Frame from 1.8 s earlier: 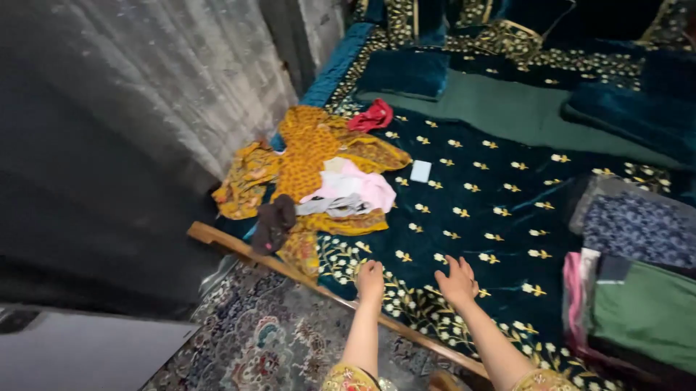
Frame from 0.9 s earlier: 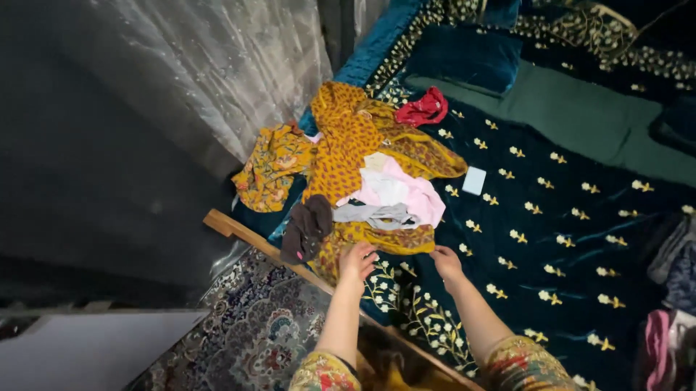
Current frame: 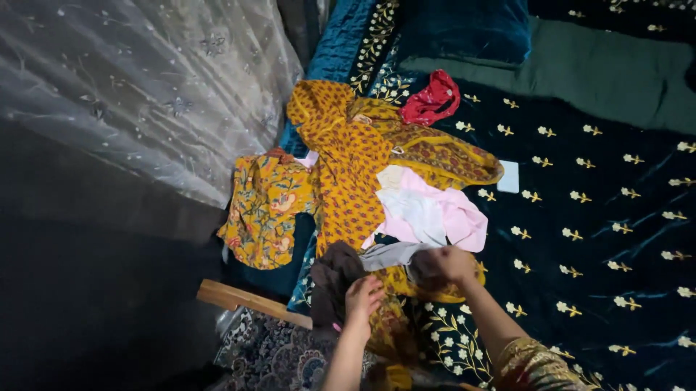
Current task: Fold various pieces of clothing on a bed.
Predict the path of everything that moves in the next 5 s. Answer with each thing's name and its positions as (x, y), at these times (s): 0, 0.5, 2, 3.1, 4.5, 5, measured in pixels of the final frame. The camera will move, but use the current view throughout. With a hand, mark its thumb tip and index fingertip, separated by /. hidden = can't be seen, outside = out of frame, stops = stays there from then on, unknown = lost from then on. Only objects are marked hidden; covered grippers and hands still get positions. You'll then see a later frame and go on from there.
light pink cloth: (451, 215) (451, 215) (651, 351) outside outside outside
left hand: (369, 279)/(373, 278) (358, 280)/(362, 279) outside/(664, 383) outside (540, 347)/(549, 331) (470, 237)/(474, 213)
right hand: (432, 253)/(439, 261) (447, 253)/(456, 245) outside outside unknown

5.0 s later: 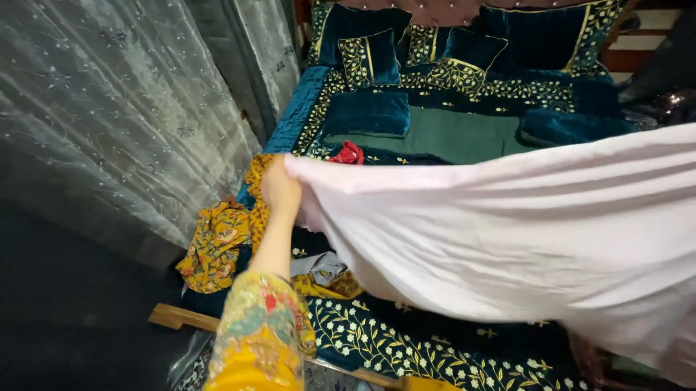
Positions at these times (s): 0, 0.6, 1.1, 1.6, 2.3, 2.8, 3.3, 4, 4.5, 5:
light pink cloth: (500, 239) (495, 215) (456, 210) (490, 210) (426, 146) (443, 220) (439, 271) (418, 242) stops
left hand: (287, 172)/(288, 160) (430, 89)/(444, 71) (371, 159)/(369, 160) (286, 186)/(285, 189) (250, 167)/(247, 157) (202, 241)/(201, 239) (235, 226)/(238, 223) (421, 282)/(433, 268) (425, 256)/(419, 248) (412, 248)/(416, 252)

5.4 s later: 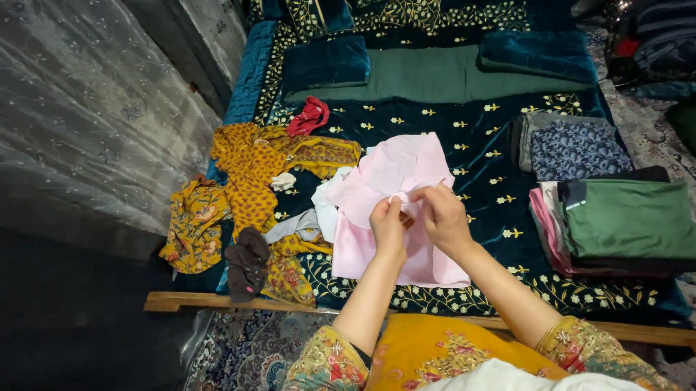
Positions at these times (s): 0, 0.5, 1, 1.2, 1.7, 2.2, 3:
light pink cloth: (397, 193) (404, 193) (407, 201) (409, 202) (409, 200) (409, 199) (415, 216)
left hand: (395, 196)/(404, 198) (393, 190)/(399, 194) (404, 193)/(410, 192) (410, 195)/(417, 193) (408, 195)/(421, 197) (408, 192)/(421, 190) (424, 183)/(429, 179)
right hand: (427, 203)/(416, 197) (422, 215)/(405, 193) (423, 191)/(429, 178) (427, 189)/(430, 186) (418, 199)/(419, 191) (421, 194)/(420, 187) (434, 186)/(436, 180)

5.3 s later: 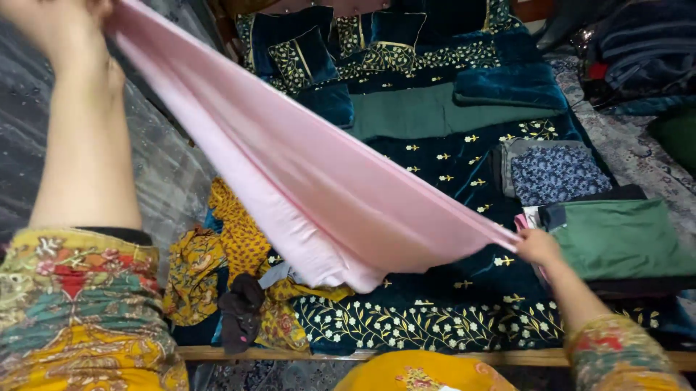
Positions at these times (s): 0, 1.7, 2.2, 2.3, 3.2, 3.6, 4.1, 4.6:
light pink cloth: (321, 195) (403, 158) (419, 219) (413, 225) (413, 249) (412, 260) (407, 251) (403, 249)
left hand: outside (174, 125)/(171, 127) (236, 241)/(235, 242) (234, 250)/(233, 250) (252, 295)/(244, 295) (281, 273)/(279, 273) (394, 251)/(392, 240) (404, 250)/(401, 238)
right hand: (515, 247)/(514, 240) outside (636, 225)/(636, 224) (630, 235)/(637, 229) (631, 281)/(644, 277) (574, 241)/(578, 245) (419, 250)/(425, 240) (408, 248)/(414, 242)

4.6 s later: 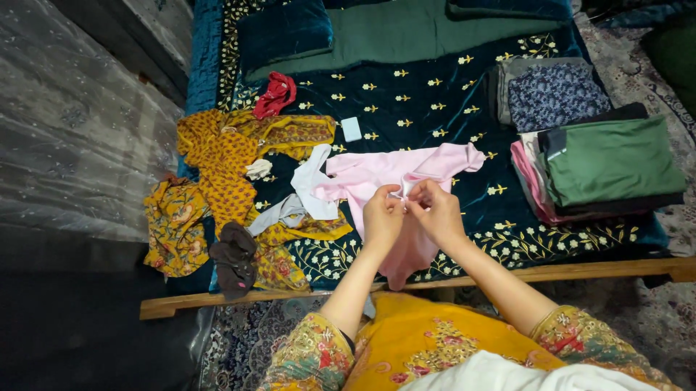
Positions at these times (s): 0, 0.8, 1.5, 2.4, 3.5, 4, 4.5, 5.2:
light pink cloth: (402, 201) (412, 203) (437, 174) (363, 178) (375, 171) (402, 95) (405, 170) (397, 193)
left hand: (403, 201)/(399, 189) (405, 187)/(400, 175) (438, 120)/(434, 111) (265, 125)/(255, 123) (249, 139)/(243, 134) (243, 39)/(234, 31) (385, 130)/(382, 117) (371, 160)/(376, 146)
right hand: (409, 200)/(415, 194) (436, 205)/(429, 200) (415, 217)/(414, 201) (476, 194)/(473, 191) (494, 151)/(503, 142) outside (404, 149)/(402, 124) (396, 163)/(386, 153)

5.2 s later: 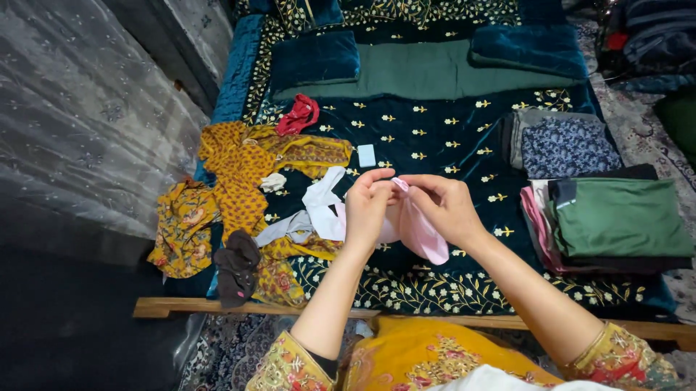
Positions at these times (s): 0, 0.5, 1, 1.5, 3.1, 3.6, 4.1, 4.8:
light pink cloth: (408, 219) (411, 230) (413, 235) (408, 248) (420, 176) (420, 228) (445, 222) (418, 242)
left hand: (387, 185)/(393, 172) (405, 190)/(404, 183) (403, 191)/(402, 184) (406, 200)/(402, 191) (152, 166)/(144, 164) (2, 230)/outside (217, 137)/(218, 132) (297, 192)/(295, 189)

